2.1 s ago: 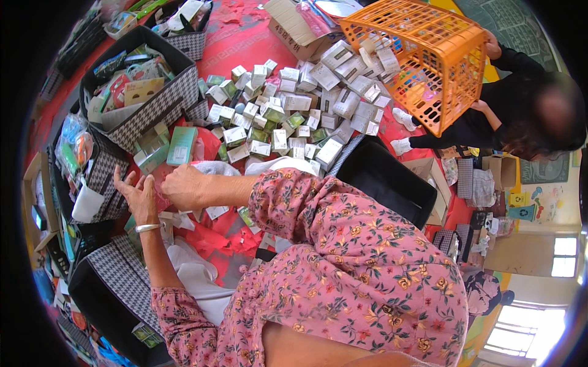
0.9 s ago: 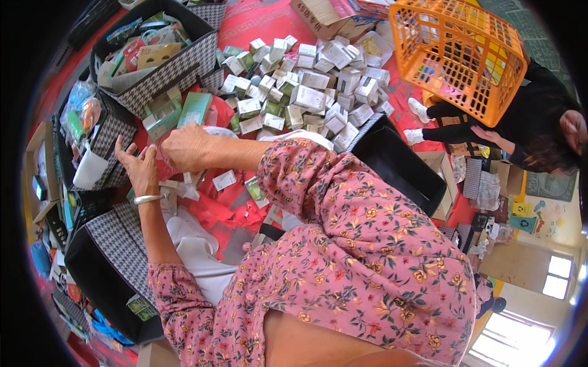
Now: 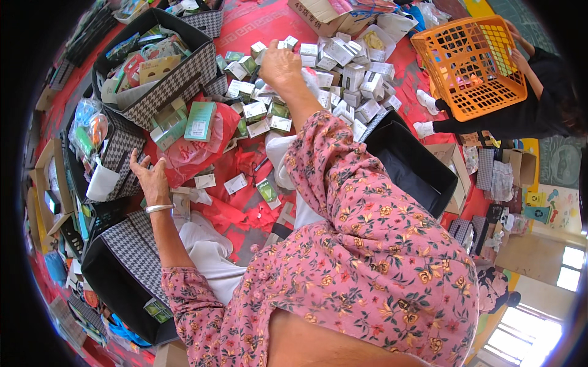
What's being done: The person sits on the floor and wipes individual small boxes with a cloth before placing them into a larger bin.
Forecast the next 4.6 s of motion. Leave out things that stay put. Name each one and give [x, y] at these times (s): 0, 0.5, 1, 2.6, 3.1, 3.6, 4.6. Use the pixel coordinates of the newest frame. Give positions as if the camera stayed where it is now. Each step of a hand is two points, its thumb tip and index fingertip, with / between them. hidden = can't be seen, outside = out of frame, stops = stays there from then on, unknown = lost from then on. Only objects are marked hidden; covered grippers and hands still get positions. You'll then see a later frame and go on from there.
grey wiping cloth: [309, 84] [288, 99] [235, 142] [233, 204] [211, 167] [191, 171] [305, 94]
left hand: [162, 157]/[136, 148] [167, 158]/[142, 146] [167, 161]/[150, 150] unknown
right hand: [265, 63]/[275, 46] [207, 104]/[210, 101] [219, 152]/[201, 132] [267, 268]/[225, 180] [238, 239]/[206, 174] [216, 222]/[190, 172] [274, 69]/[276, 68]

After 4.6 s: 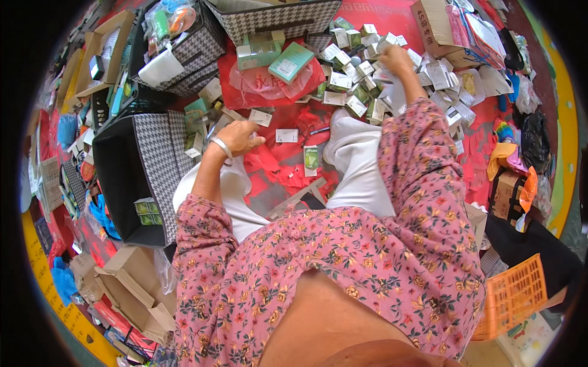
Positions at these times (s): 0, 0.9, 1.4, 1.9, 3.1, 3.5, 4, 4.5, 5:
grey wiping cloth: [394, 95] [412, 127] [348, 65] [295, 95] [238, 111] [287, 66] [286, 67] [269, 67] [300, 68]
small green and white box: hidden [327, 101] [284, 108] [249, 104] [242, 109] [248, 89] [245, 90] stops
left hand: [263, 132]/[264, 124] [268, 145]/[269, 126] [265, 99]/[280, 97] [233, 100]/[253, 99] [265, 116]/[249, 83] [235, 101]/[254, 83] [257, 102]/[250, 75] [221, 87]/[250, 74] [219, 84]/[246, 75]
right hand: [379, 59]/[381, 59] [333, 104]/[334, 98] [306, 104]/[289, 93] [280, 54]/[280, 41] [230, 103]/[222, 94] [289, 30]/[290, 26] [233, 83]/[233, 74] [267, 39]/[268, 37] [297, 25]/[298, 25]

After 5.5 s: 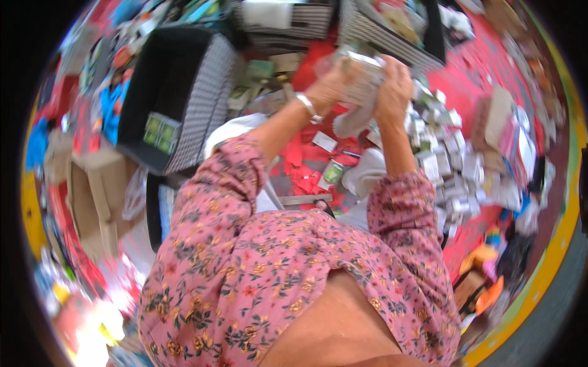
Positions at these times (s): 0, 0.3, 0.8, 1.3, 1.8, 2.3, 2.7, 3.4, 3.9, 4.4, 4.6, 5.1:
grey wiping cloth: [356, 117] [347, 126] [381, 114] [381, 106] [369, 73] [400, 84] [393, 111] [375, 116] [385, 120] [382, 123] [383, 125] [441, 126]
small green and white box: [361, 78] [342, 55] [251, 8] [331, 36] [363, 86] [362, 73] [353, 61] [169, 74] [188, 113] [190, 123] [193, 123] hidden
left hand: [365, 71]/[368, 73] [341, 44]/[354, 49] [239, 6]/outside [305, 23]/[345, 25] [362, 68]/[375, 78] [348, 56]/[378, 67] [341, 48]/[368, 57] [154, 63]/[157, 57] [181, 109]/[185, 112] [183, 129]/[177, 119] [187, 123]/[185, 103] [175, 114]/[168, 94]
right hand: [392, 63]/[386, 62] [367, 72]/[365, 65] [415, 72]/[406, 70] [417, 66]/[409, 65] [376, 62]/[377, 60] [422, 59]/[418, 61] [416, 70]/[411, 70] [394, 75]/[390, 74] [402, 80]/[397, 81] [395, 83]/[391, 84] [397, 84]/[393, 85] [469, 99]/[463, 96]

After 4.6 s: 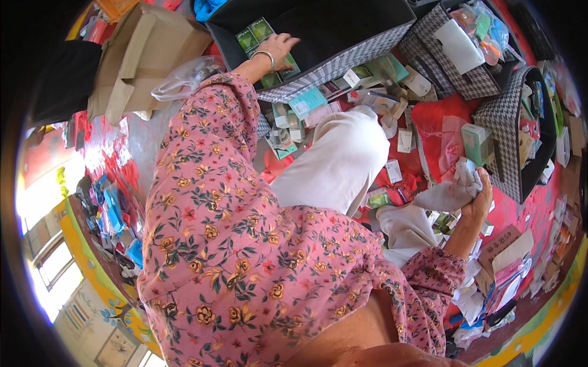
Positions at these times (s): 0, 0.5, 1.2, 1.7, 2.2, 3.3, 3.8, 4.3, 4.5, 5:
grey wiping cloth: [450, 191] [485, 221] [427, 210] [430, 221] [435, 228] [494, 153] [475, 167] [496, 145] [478, 167] [480, 146]
small green and white box: hidden hidden hidden [441, 185] [454, 210] [464, 146] [480, 139] [470, 142] [479, 131] [463, 156]
left hand: [285, 64]/[295, 45] [275, 47]/[282, 26] [424, 145]/[435, 137] [362, 184]/[375, 180] [400, 182]/[416, 176] [480, 130]/[479, 144] [487, 118]/[489, 140] [479, 125]/[479, 140] [481, 129]/[480, 128] [456, 169]/[472, 142]
right hand: [481, 170]/[478, 167] [517, 217]/[515, 212] [433, 199]/[440, 193] [421, 190]/[433, 184] [445, 212]/[459, 203] [498, 147]/[499, 144] [504, 156]/[499, 155] [500, 149]/[495, 142] [506, 155]/[500, 153] [492, 141]/[492, 141]

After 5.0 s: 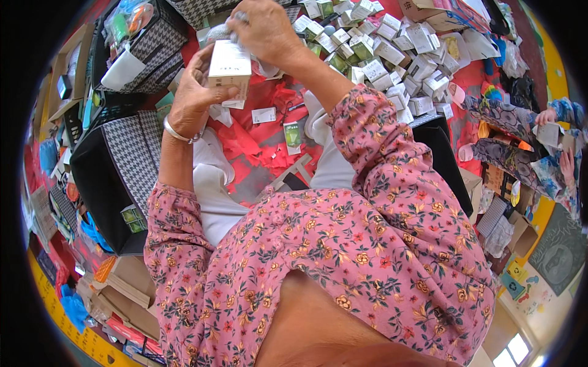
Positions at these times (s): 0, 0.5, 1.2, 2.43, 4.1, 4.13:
grey wiping cloth: [234, 35] [224, 64] [236, 98] [214, 30] [251, 29] [254, 29]
small green and white box: [230, 70] [185, 59] [190, 49] [209, 57] [220, 50] [211, 51]
left hand: [236, 88]/[225, 48] [199, 66]/[173, 56] [201, 71]/[170, 34] [176, 57]/[217, 38] [197, 52]/[209, 43] [192, 52]/[204, 43]
right hand: [226, 20]/[232, 16] [199, 50]/[209, 41] [198, 47]/[195, 58] [203, 13]/[208, 8] [237, 2]/[237, 7] outside

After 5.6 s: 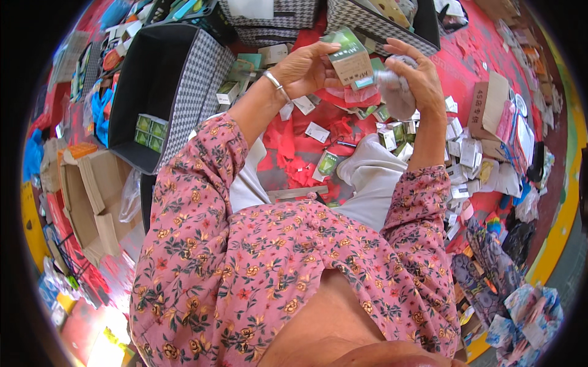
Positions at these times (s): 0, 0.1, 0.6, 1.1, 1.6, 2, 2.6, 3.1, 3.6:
grey wiping cloth: [397, 87] [381, 97] [359, 117] [353, 93] [342, 105] [338, 114] [333, 116] [388, 86] [402, 118]
small green and white box: [348, 58] [345, 65] [330, 82] [319, 36] [166, 34] [152, 95] [172, 107] [167, 104] [156, 96]
left hand: [336, 45]/[350, 48] [340, 50]/[351, 55] [349, 59]/[359, 59] [354, 29]/[312, 20] [185, 18]/[186, 24] [147, 92]/[147, 95] [172, 110]/[171, 102] [155, 94]/[153, 81] [299, 62]/[306, 50]
right hand: [390, 64]/[391, 43] [374, 81]/[375, 33] [362, 92]/[353, 53] [346, 54]/[368, 30] [343, 58]/[344, 57] [336, 71]/[340, 74] [335, 70]/[336, 74] [418, 51]/[415, 49] [409, 82]/[408, 80]

